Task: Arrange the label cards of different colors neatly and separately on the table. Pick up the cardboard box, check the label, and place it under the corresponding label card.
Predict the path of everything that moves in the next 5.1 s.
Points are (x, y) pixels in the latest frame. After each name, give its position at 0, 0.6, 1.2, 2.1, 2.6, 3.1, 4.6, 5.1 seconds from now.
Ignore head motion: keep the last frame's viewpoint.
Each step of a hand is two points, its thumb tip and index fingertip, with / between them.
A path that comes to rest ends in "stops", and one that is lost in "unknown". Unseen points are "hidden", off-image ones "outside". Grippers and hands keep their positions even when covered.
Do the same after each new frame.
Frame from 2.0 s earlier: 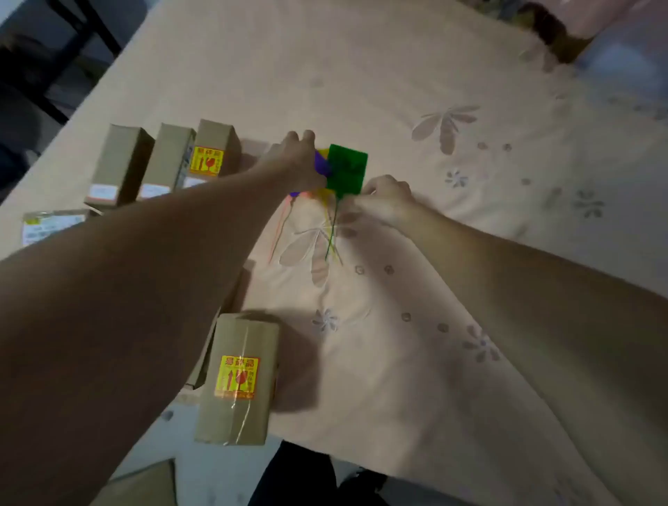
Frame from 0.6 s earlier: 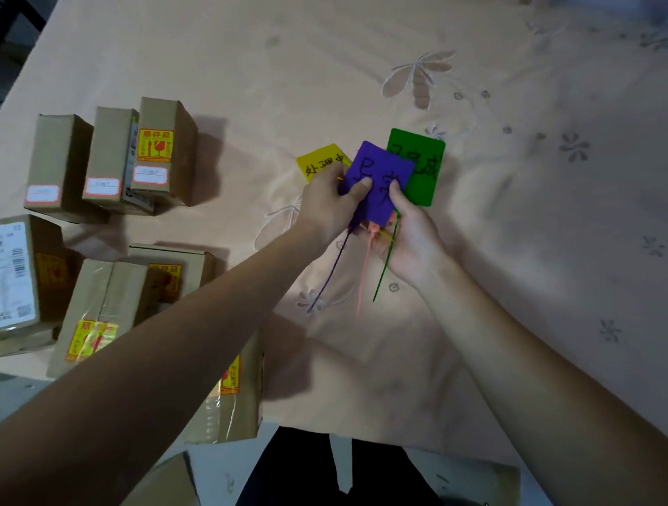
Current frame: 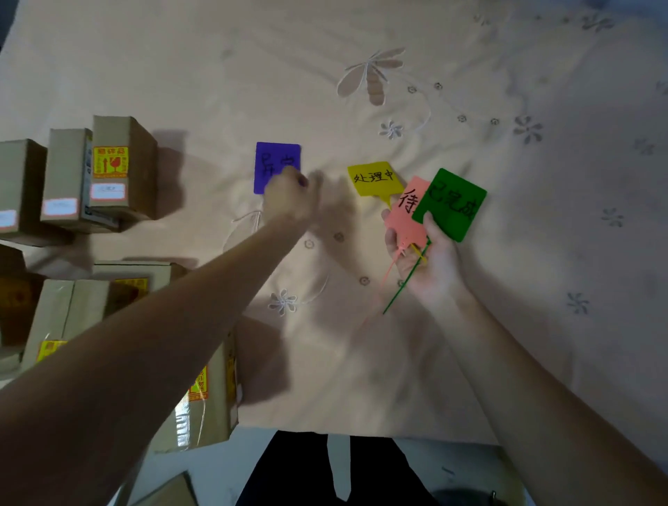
yellow label card: (375, 179) (452, 159) (487, 173) (455, 177) (443, 162) (434, 168) stops
green label card: (450, 204) (580, 264) (600, 226) (554, 205) stops
pink label card: (410, 209) (533, 268) (623, 262) (663, 212) (663, 212) hidden hidden hidden
cardboard box marked 4-2-2005: (73, 318) (73, 318) (73, 318) (73, 318) (73, 318) (73, 318) (65, 339) outside
left hand: (315, 174)/(302, 189) (436, 182)/(436, 187) (595, 239)/(579, 237) (454, 200)/(413, 179) (467, 188)/(417, 174) (280, 180)/(264, 180) (78, 356)/(68, 331) outside
right hand: (419, 213)/(401, 204) (551, 273)/(526, 263) (613, 255)/(609, 252) (662, 316)/outside (612, 318)/(616, 295) (414, 231)/(407, 219) (48, 326)/(90, 260) outside

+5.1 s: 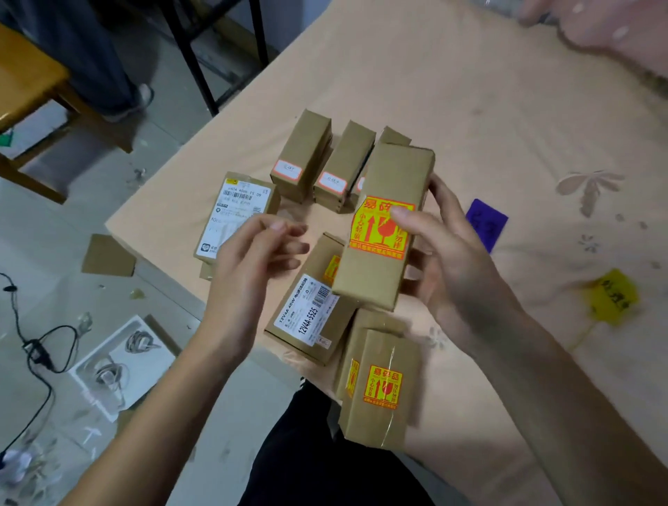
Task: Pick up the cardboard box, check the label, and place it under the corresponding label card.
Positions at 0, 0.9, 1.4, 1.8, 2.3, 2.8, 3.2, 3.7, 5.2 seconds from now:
cardboard box marked 4-2-2005: (384, 224) (452, 245) (481, 263) (494, 301) (502, 298) (512, 308) (511, 313) (516, 313) (526, 312)
wide flat cardboard box: (315, 299) (315, 299) (315, 299) (315, 299) (325, 298) (324, 294) (328, 297) (335, 251) (488, 411)
left hand: (279, 227)/(301, 237) (493, 241)/(514, 233) (518, 266)/(545, 241) (404, 262)/(425, 261) (307, 312)/(292, 276) (313, 324)/(283, 290) (340, 346)/(303, 261) (335, 323)/(318, 238) (396, 335)/(406, 334)
right hand: (391, 215)/(405, 168) (575, 262)/(553, 216) (603, 320)/(643, 247) (509, 302)/(554, 281) (491, 292)/(534, 279) (476, 329)/(528, 302) (512, 328)/(544, 306) (507, 336)/(525, 306) (439, 408)/(513, 394)

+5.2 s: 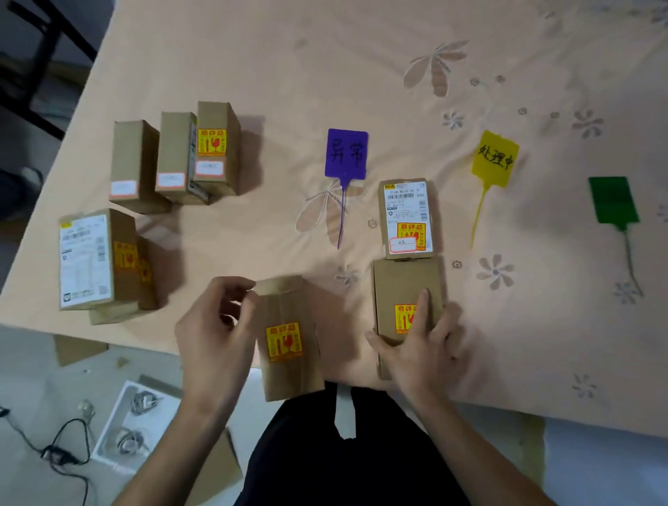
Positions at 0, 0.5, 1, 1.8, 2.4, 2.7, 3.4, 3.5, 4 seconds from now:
wide flat cardboard box: (410, 316) (405, 330) stops
cardboard box marked 4-4: (287, 342) (291, 341) (280, 302) (297, 248) (349, 212) (366, 265) outside outside outside
left hand: (249, 293)/(255, 288) (257, 309)/(266, 315) (268, 281)/(268, 263) (241, 194)/(268, 167) (319, 205)/(299, 109) (349, 254)/(336, 171) (532, 269)/(521, 248) (592, 274)/(568, 253) outside

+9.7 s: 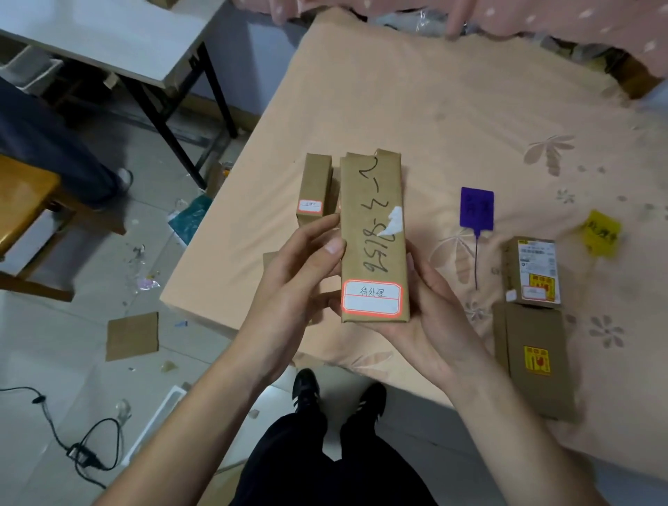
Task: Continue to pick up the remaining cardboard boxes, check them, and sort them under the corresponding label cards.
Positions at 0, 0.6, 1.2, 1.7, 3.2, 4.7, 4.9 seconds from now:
cardboard box marked 2-3-8156: (374, 237) (464, 319) outside outside outside outside outside
left hand: (337, 243)/(344, 222) (453, 320)/(444, 285) outside outside outside outside (644, 399)/(652, 394)
right hand: (392, 253)/(371, 233) (483, 339)/(488, 299) outside outside outside outside outside/(665, 345)

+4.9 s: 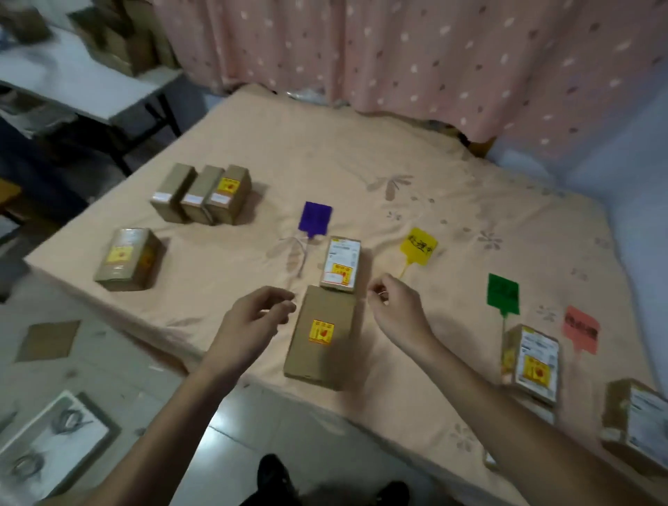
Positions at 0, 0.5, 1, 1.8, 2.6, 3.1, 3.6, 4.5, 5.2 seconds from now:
small taped cardboard box with fragile stickers: (127, 259) (127, 259) (127, 259) (85, 155) (163, 173) (434, 375) outside outside outside
left hand: (287, 303)/(295, 301) (62, 285)/(74, 278) (88, 246)/(94, 243) (77, 151)/(91, 159) (160, 172)/(191, 164) (421, 381)/(436, 311) outside/(644, 429) (572, 437)/(570, 434) (438, 301)/(450, 293)
right hand: (373, 295)/(371, 297) (182, 266)/(179, 266) (148, 247)/(146, 247) (88, 157)/(118, 144) (184, 191)/(226, 183) (454, 373)/(488, 346) outside (620, 477)/outside (517, 315)/(511, 303)

